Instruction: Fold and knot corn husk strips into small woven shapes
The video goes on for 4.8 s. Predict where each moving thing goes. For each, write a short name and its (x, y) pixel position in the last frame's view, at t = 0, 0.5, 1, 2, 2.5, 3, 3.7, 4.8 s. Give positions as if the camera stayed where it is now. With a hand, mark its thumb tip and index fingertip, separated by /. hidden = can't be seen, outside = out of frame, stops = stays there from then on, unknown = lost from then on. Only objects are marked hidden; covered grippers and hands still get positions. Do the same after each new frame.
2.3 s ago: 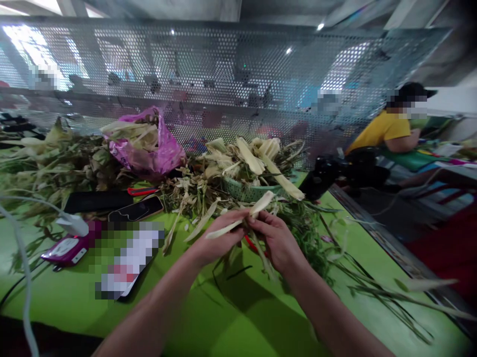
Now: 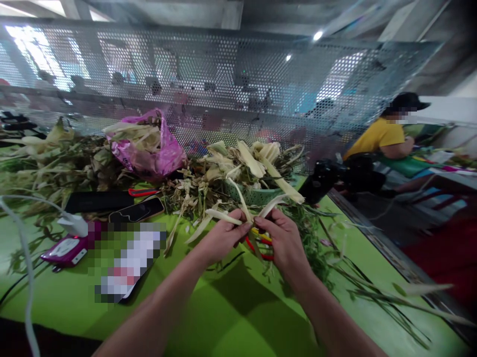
knotted corn husk strips: (250, 222) (253, 228) (241, 215) (228, 210) (233, 211) (236, 212) (250, 225) (240, 222)
left hand: (256, 224)/(250, 230) (258, 235)/(263, 238) (246, 214)/(243, 219) (230, 206)/(226, 211) (236, 207)/(234, 215) (241, 210)/(236, 218) (255, 229)/(256, 234) unknown
right hand: (255, 218)/(256, 216) (253, 219)/(258, 221) (252, 217)/(251, 214) (229, 235)/(234, 245) (248, 217)/(247, 226) (254, 216)/(254, 210) (251, 220)/(254, 219) (237, 238)/(231, 231)

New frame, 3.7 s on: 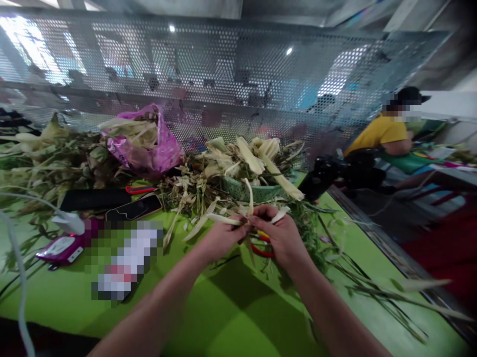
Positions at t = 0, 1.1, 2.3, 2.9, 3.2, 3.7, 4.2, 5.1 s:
knotted corn husk strips: (248, 222) (238, 220) (233, 211) (237, 212) (235, 210) (232, 210) (245, 211) (246, 222)
right hand: (249, 217)/(252, 216) (235, 236)/(229, 229) (249, 223)/(241, 219) (249, 217)/(253, 215) (247, 220)/(246, 217) (248, 218)/(244, 211) (251, 215)/(251, 217) (261, 213)/(260, 210)

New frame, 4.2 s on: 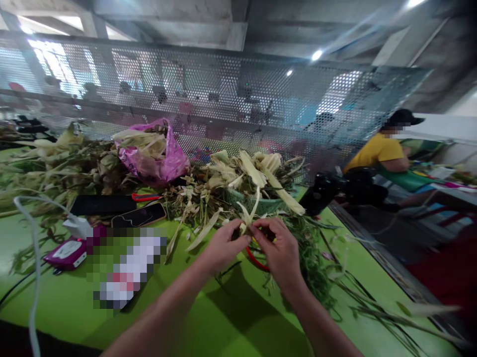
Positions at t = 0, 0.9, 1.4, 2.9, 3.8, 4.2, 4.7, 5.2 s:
knotted corn husk strips: (247, 223) (249, 234) (246, 231) (244, 233) (242, 228) (237, 231) (232, 217) (234, 218)
left hand: (250, 237)/(252, 237) (247, 236)/(248, 235) (247, 239)/(247, 241) (249, 244)/(243, 249) (253, 238)/(246, 243) (250, 237)/(243, 242) (236, 216)/(236, 217) (235, 216)/(236, 220)
right hand: (254, 227)/(253, 229) (263, 226)/(262, 223) (256, 232)/(256, 238) (249, 234)/(253, 231) (255, 231)/(250, 226) (248, 236)/(241, 231) (236, 240)/(233, 236) (234, 245)/(237, 252)

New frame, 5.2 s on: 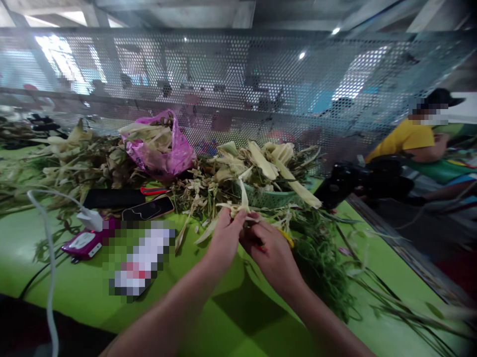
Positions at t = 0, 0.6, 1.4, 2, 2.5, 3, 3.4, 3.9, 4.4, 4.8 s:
knotted corn husk strips: (244, 211) (248, 213) (256, 221) (264, 229) (268, 231) (262, 224) (268, 228) (255, 216) (259, 222) (254, 212)
left hand: (246, 209)/(246, 213) (251, 210)/(248, 213) (257, 215)/(253, 225) (271, 235)/(276, 237) (281, 256)/(283, 264) (260, 221)/(265, 233) (271, 229)/(274, 239) (252, 213)/(251, 211) (259, 219)/(257, 220) (252, 213)/(249, 209)
right hand: (244, 239)/(248, 246) (259, 225)/(258, 225) (266, 220)/(263, 218) (272, 218)/(276, 205) (268, 222)/(271, 226) (275, 215)/(271, 217) (273, 218)/(274, 220) (264, 224)/(263, 221) (269, 218)/(270, 223) (259, 222)/(260, 222)

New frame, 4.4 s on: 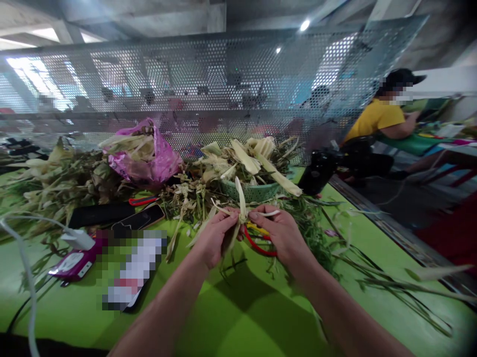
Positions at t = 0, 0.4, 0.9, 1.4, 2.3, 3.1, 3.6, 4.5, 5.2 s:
knotted corn husk strips: (242, 217) (237, 208) (240, 211) (237, 213) (241, 215) (242, 213) (237, 214) (244, 214) (251, 222)
left hand: (241, 214)/(240, 216) (234, 209)/(233, 206) (238, 210)/(236, 209) (235, 210)/(232, 209) (240, 212)/(234, 222) (244, 216)/(240, 219) (237, 213)/(233, 220) (249, 218)/(245, 222) (257, 226)/(262, 228)
right hand: (250, 212)/(254, 217) (241, 217)/(245, 217) (239, 223)/(243, 226) (240, 221)/(244, 221) (247, 212)/(252, 214) (248, 212)/(251, 212) (237, 223)/(242, 225) (249, 212)/(249, 209) (252, 213)/(258, 215)

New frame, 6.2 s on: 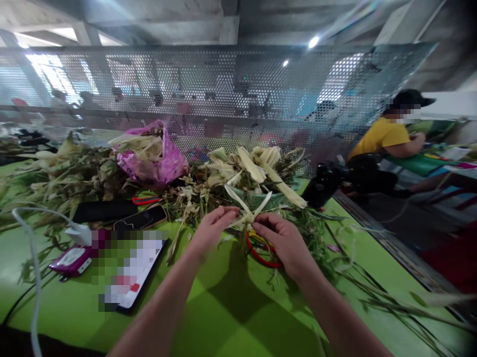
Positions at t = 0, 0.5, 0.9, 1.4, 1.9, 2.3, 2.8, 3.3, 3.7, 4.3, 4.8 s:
knotted corn husk strips: (249, 217) (245, 221) (243, 221) (251, 227) (241, 220) (244, 223) (248, 231) (249, 231) (244, 228) (240, 223) (236, 220)
left hand: (235, 212)/(239, 211) (248, 223)/(249, 232) (247, 222)/(246, 228) (255, 235)/(260, 236) (243, 222)/(245, 227) (248, 226)/(249, 233) (249, 237)/(254, 242) (249, 236)/(252, 242) (247, 231)/(246, 240) (244, 223)/(243, 228) (241, 221)/(240, 224)
right hand: (253, 223)/(252, 224) (251, 227)/(250, 229) (250, 225)/(252, 228) (255, 223)/(255, 225) (245, 226)/(250, 234) (250, 224)/(249, 219) (264, 220)/(268, 222) (252, 229)/(257, 228) (286, 207)/(288, 209) (246, 226)/(252, 233) (243, 235)/(240, 233)

